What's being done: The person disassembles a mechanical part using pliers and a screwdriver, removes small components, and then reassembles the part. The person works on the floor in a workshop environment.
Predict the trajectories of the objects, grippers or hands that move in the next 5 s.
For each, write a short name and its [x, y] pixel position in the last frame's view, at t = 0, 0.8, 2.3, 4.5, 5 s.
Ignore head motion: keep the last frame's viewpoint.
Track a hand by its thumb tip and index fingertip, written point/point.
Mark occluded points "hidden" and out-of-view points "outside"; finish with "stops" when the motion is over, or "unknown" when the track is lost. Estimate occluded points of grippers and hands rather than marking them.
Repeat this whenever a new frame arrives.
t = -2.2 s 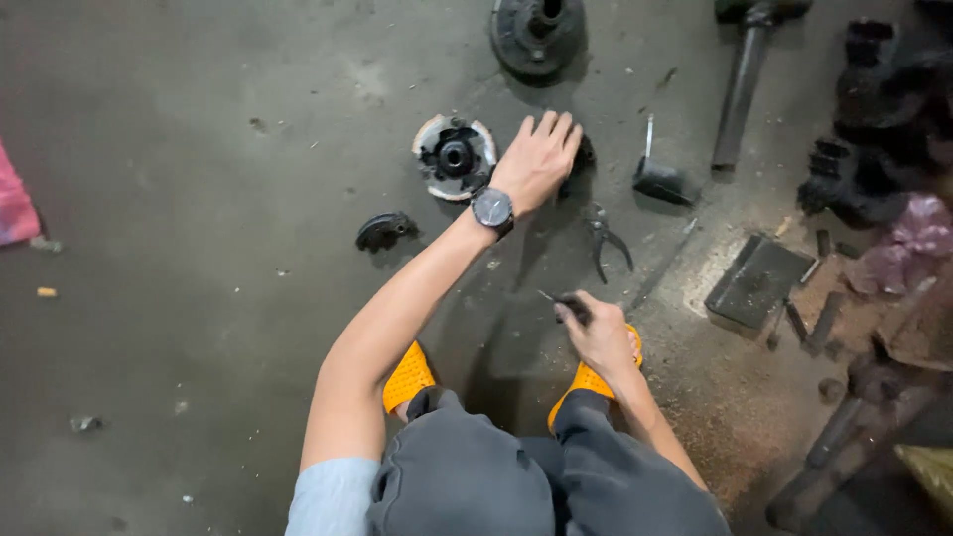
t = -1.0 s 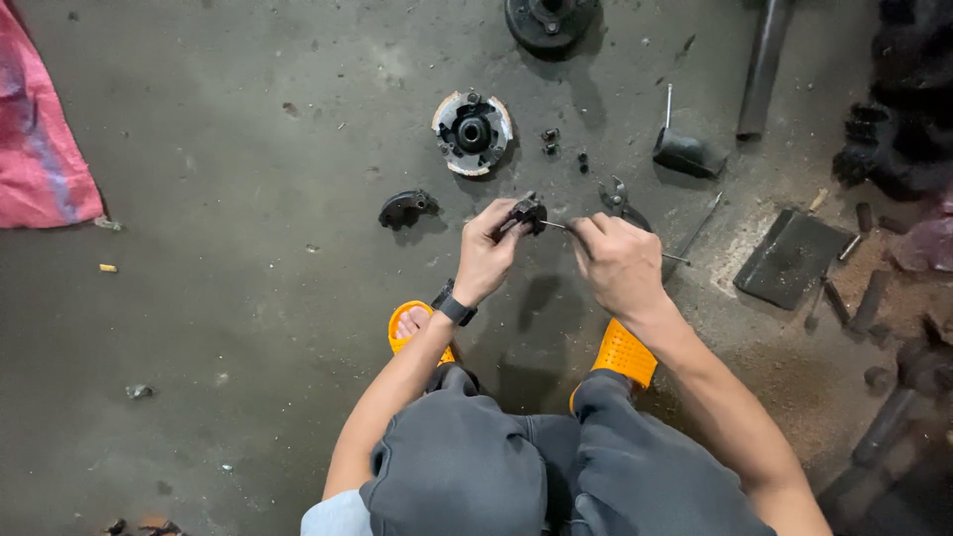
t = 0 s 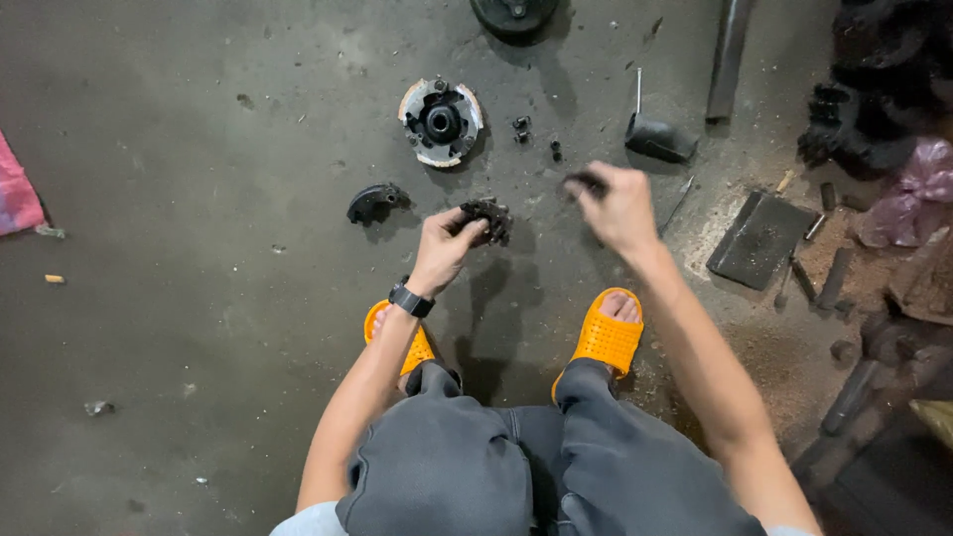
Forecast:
black curved clutch shoe: [484, 220] [476, 204] [436, 217] outside hidden
small black-handled screwdriver: [584, 182] [550, 229] [587, 154] hidden hidden
left hand: [486, 220]/[489, 214] [477, 198]/[468, 199] [450, 223]/[434, 210] unknown
right hand: [573, 184]/[572, 184] [543, 233]/[534, 219] [602, 172]/[598, 163] outside outside

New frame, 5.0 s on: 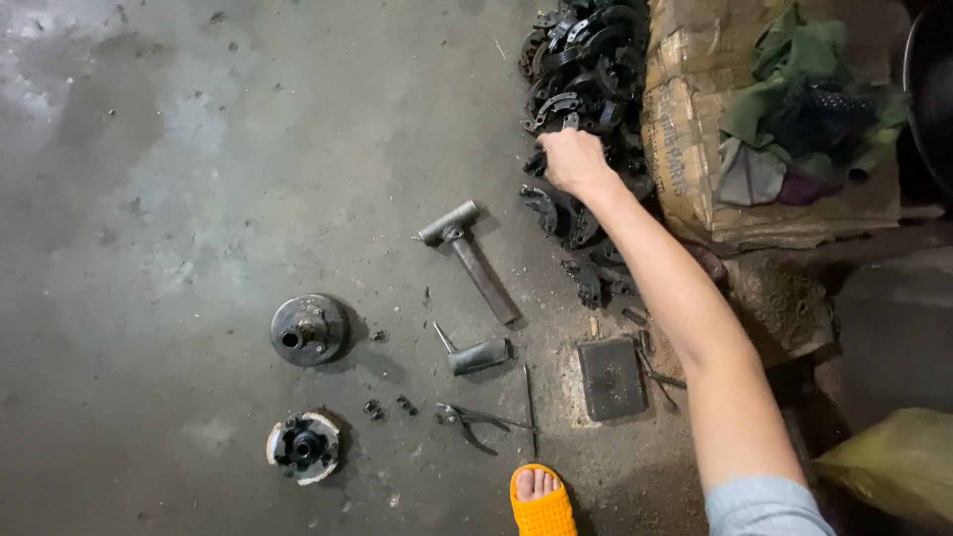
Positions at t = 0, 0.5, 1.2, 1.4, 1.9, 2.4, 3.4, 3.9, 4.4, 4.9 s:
round clutch assembly with pale shoes: [304, 447] [304, 447] [305, 448] [332, 462] [349, 480] [363, 485] stops
small black-handled screwdriver: hidden [512, 294] [371, 470] [406, 433] [411, 404] [368, 450] [384, 456] [370, 455] [378, 467] [376, 453]
right hand: [552, 163]/[545, 155] [508, 302]/[505, 288] [369, 480]/[370, 474] [398, 443]/[400, 441] [406, 427]/[420, 405] [357, 479]/[373, 448] [384, 461]/[381, 453] [374, 470]/[372, 465] [382, 477]/[362, 452] [366, 462]/[374, 461]

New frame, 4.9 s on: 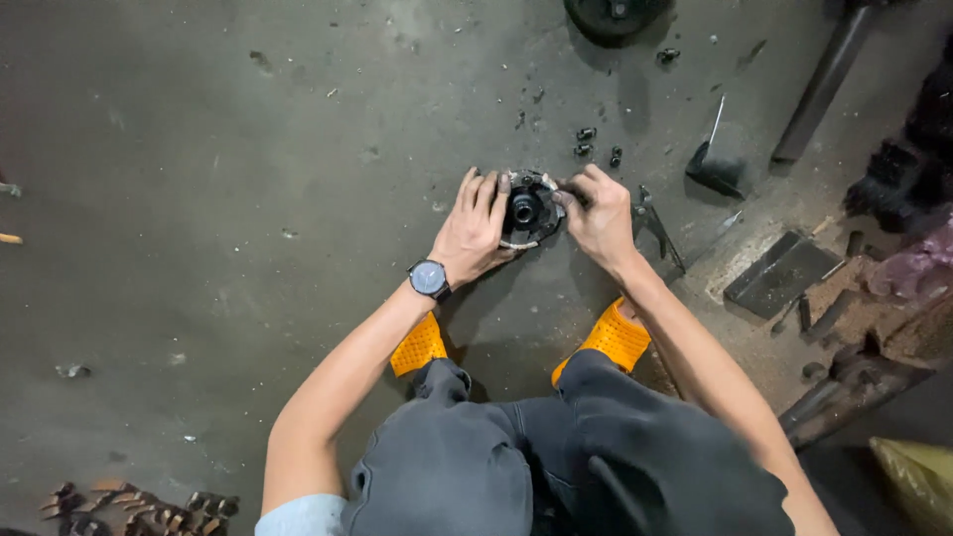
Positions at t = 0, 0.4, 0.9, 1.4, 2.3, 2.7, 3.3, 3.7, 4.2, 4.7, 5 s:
round clutch assembly with pale shoes: [523, 210] [501, 207] [514, 216] [519, 212] [512, 212] [511, 212] [511, 213] [511, 212] [515, 215] [516, 210] [506, 207]
small black-handled screwdriver: [573, 192] [517, 168] [579, 189] [622, 196] [547, 197] [545, 197] [547, 191] [543, 204] [583, 218] [567, 192] [536, 170]
left hand: [516, 249]/[510, 178] [518, 268]/[475, 211] [509, 262]/[491, 191] [519, 254]/[490, 188] [514, 252]/[487, 189] [515, 250]/[485, 190] [512, 251]/[486, 191] [514, 252]/[487, 194] [519, 254]/[489, 189] [503, 255]/[498, 184] [513, 249]/[475, 192]
right hand: [554, 193]/[564, 199] [510, 169]/[511, 168] [540, 206]/[581, 187] [601, 192]/[619, 182] [542, 202]/[548, 192] [542, 203]/[549, 199] [545, 196]/[550, 197] [541, 209]/[546, 206] [580, 226]/[578, 195] [550, 193]/[552, 192] [530, 166]/[528, 167]

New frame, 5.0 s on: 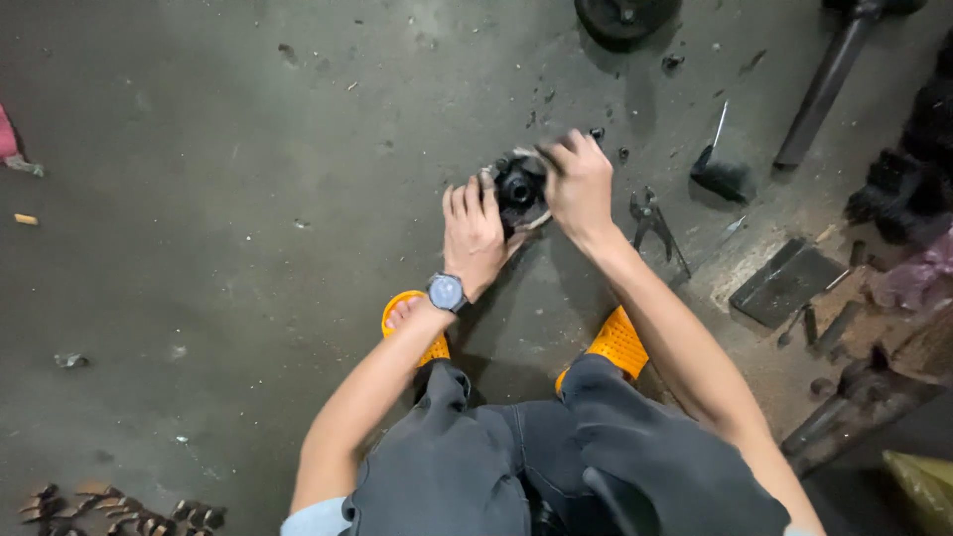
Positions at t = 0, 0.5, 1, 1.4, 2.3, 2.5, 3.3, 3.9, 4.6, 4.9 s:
round clutch assembly with pale shoes: [518, 194] [525, 201] [528, 195] [531, 193] [531, 191] [531, 191] [533, 193] [532, 194] [523, 172] [515, 167]
small black-handled screwdriver: [548, 158] [573, 174] [595, 182] [639, 154] [570, 184] [568, 188] [576, 180] [602, 180] [635, 225] [675, 282]
small dark metal clip: [593, 146] [593, 146] [593, 146] [593, 146] [593, 146] [593, 146] [593, 146] [593, 146] [593, 146] [579, 165]
left hand: [523, 238]/[489, 177] [526, 254]/[493, 186] [527, 241]/[514, 169] [524, 240]/[518, 162] [521, 238]/[515, 161] [521, 237]/[515, 162] [523, 238]/[516, 164] [510, 241]/[513, 163] [543, 169]/[547, 125] [605, 134]/[602, 126]
right hand: [543, 154]/[541, 154] [547, 186]/[570, 168] [567, 185]/[597, 182] [624, 156]/[638, 148] [560, 185]/[562, 182] [557, 186]/[559, 180] [572, 182]/[574, 165] [584, 182]/[582, 174] [620, 223]/[621, 208] [661, 275]/[658, 269]

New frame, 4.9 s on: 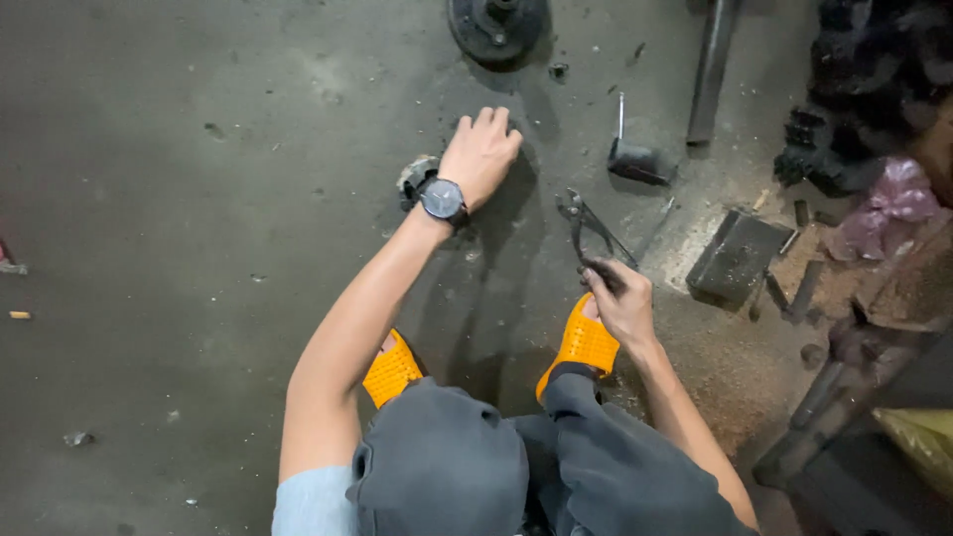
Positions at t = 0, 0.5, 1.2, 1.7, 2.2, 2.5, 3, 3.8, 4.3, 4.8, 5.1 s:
small black-handled screwdriver: [602, 274] [569, 210] hidden hidden hidden hidden hidden hidden hidden hidden hidden
dark metal pliers: [584, 222] [587, 195] [497, 289] [480, 297] [482, 314] [490, 295] [509, 185] [460, 223] [614, 241] [501, 286] [484, 295]
small dark metal clip: [487, 183] [465, 218] [430, 272] [446, 286] hidden hidden hidden hidden hidden hidden hidden
small dark metal clip: [502, 158] [502, 158] [502, 158] [502, 158] [502, 158] [502, 158] [502, 158] [502, 158] [470, 203] [435, 252] [452, 279]
left hand: [512, 148]/[507, 142] [406, 221]/[397, 207] [440, 281]/[433, 270] [452, 299]/[448, 289] [455, 319]/[452, 309] [436, 263]/[436, 260] [415, 236]/[414, 235] [431, 218]/[426, 220] [509, 175]/[514, 168] [447, 259]/[439, 245] [459, 293]/[453, 279]
right hand: [587, 269]/[584, 264] [561, 204]/[571, 198] [483, 308]/[482, 298] [462, 318]/[477, 325] [470, 324]/[486, 339] [476, 305]/[488, 323] [492, 208]/[487, 205] [461, 238]/[468, 250] [587, 244]/[578, 238] [496, 298]/[494, 305] [478, 304]/[492, 322]

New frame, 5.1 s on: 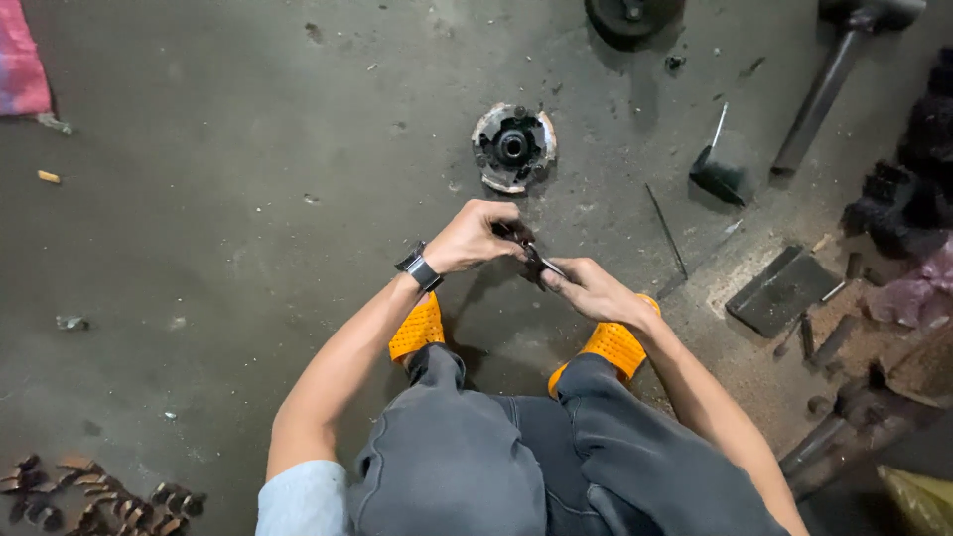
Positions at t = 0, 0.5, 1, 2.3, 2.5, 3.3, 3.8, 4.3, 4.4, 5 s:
round clutch assembly with pale shoes: [514, 147] [514, 147] [514, 147] [514, 147] [514, 147] [549, 138] stops
dark metal pliers: [542, 265] [546, 264] [547, 249] [590, 225] [589, 233] [596, 203] [718, 223] [618, 253] [604, 251] [534, 259]
small dark metal clip: [673, 63] [673, 63] [673, 63] [673, 63] [673, 63] [673, 63] [673, 63] [629, 144] [597, 167] [514, 236]
left hand: [527, 254]/[526, 237] [537, 259]/[536, 244] [499, 221]/[494, 214] [498, 175]/[495, 169] [513, 175]/[509, 171] [551, 168]/[548, 165] [625, 123]/[643, 102] [653, 150]/[647, 141] [616, 174]/[613, 162] [523, 258]/[520, 247]
right hand: [543, 269]/[551, 291] [538, 278]/[553, 285] [550, 254]/[548, 260] [586, 234]/[577, 246] [588, 245]/[585, 244] [599, 213]/[584, 221] [699, 212]/[691, 213] [616, 261]/[614, 258] [606, 256]/[596, 263] [535, 269]/[544, 287]

